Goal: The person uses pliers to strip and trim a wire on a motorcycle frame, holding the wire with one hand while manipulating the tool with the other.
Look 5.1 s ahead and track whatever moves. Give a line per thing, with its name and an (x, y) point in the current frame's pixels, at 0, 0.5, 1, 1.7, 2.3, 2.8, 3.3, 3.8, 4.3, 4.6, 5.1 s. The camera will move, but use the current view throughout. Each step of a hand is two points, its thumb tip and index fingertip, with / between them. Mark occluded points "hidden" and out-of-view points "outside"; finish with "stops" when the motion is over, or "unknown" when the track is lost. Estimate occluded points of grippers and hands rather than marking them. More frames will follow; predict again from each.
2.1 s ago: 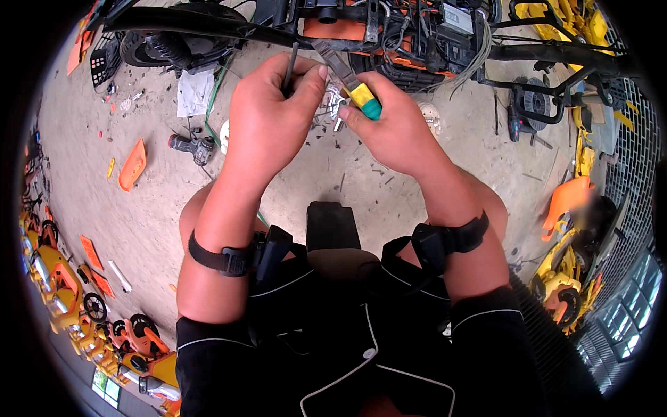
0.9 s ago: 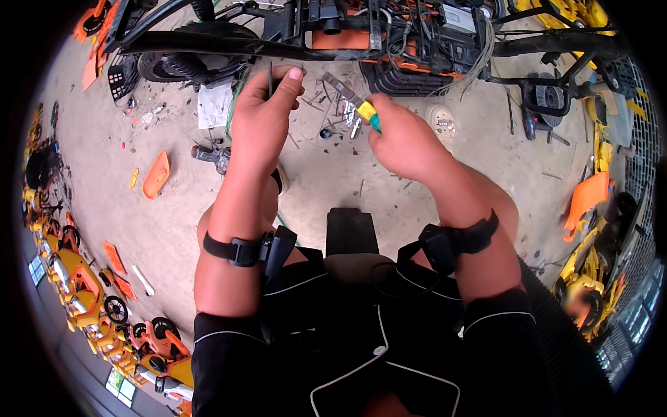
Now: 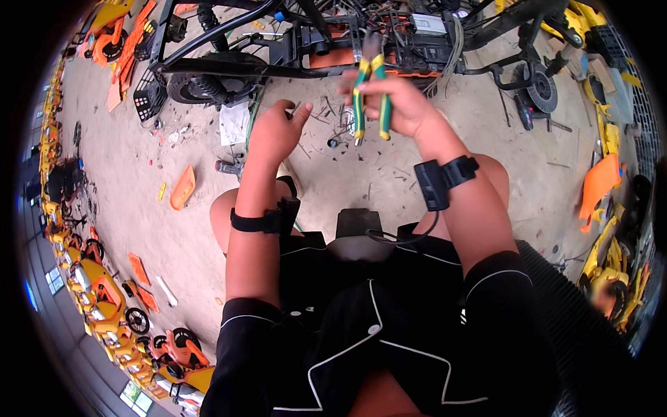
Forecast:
pliers with green and yellow handles: (372, 79) (376, 89) (344, 122) (346, 128) (345, 124) (334, 102) (324, 91) (323, 97) (305, 115) (304, 121) (320, 107)
short dark wire piece: (293, 111) (278, 83) (301, 96) (307, 117) (306, 112) (299, 93) (290, 81) (290, 87) (277, 107) (275, 115) (293, 89)
left hand: (310, 106)/(291, 108) (279, 81)/(297, 65) (292, 112)/(293, 88) (320, 118)/(306, 103) (322, 114)/(302, 101) (323, 88)/(320, 89) (314, 72)/(305, 77) (311, 81)/(303, 80) (245, 68)/(305, 73) (239, 68)/(295, 66) (260, 72)/(282, 62)
right hand: (365, 84)/(345, 77) (368, 120)/(357, 90) (345, 155)/(341, 132) (349, 162)/(341, 139) (350, 153)/(341, 122) (328, 127)/(334, 100) (318, 131)/(322, 113) (319, 126)/(325, 125) (307, 143)/(310, 143) (307, 147)/(307, 144) (317, 141)/(314, 136)

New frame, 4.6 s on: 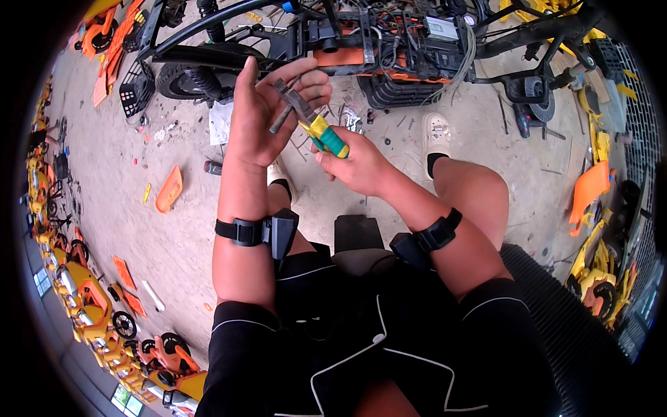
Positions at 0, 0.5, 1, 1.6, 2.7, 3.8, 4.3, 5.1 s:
pliers with green and yellow handles: (315, 125) (332, 110) (350, 97) (348, 92) (347, 92) (342, 98) (339, 95) (361, 85)
short dark wire piece: (282, 117) (305, 89) (289, 67) (318, 77) (332, 70) (320, 81) (311, 82) (315, 95)
left hand: (248, 61)/(313, 63) (272, 67)/(295, 58) (293, 74)/(297, 59) (322, 85)/(322, 73) (334, 92)/(335, 67) (322, 90)/(313, 78) (312, 88)/(312, 79) (307, 100)/(309, 96)
right hand: (318, 156)/(317, 151) (329, 148)/(324, 142) (340, 136)/(342, 118) (335, 132)/(335, 115) (344, 138)/(339, 105) (335, 136)/(344, 106) (338, 123)/(346, 102) (362, 114)/(367, 102)

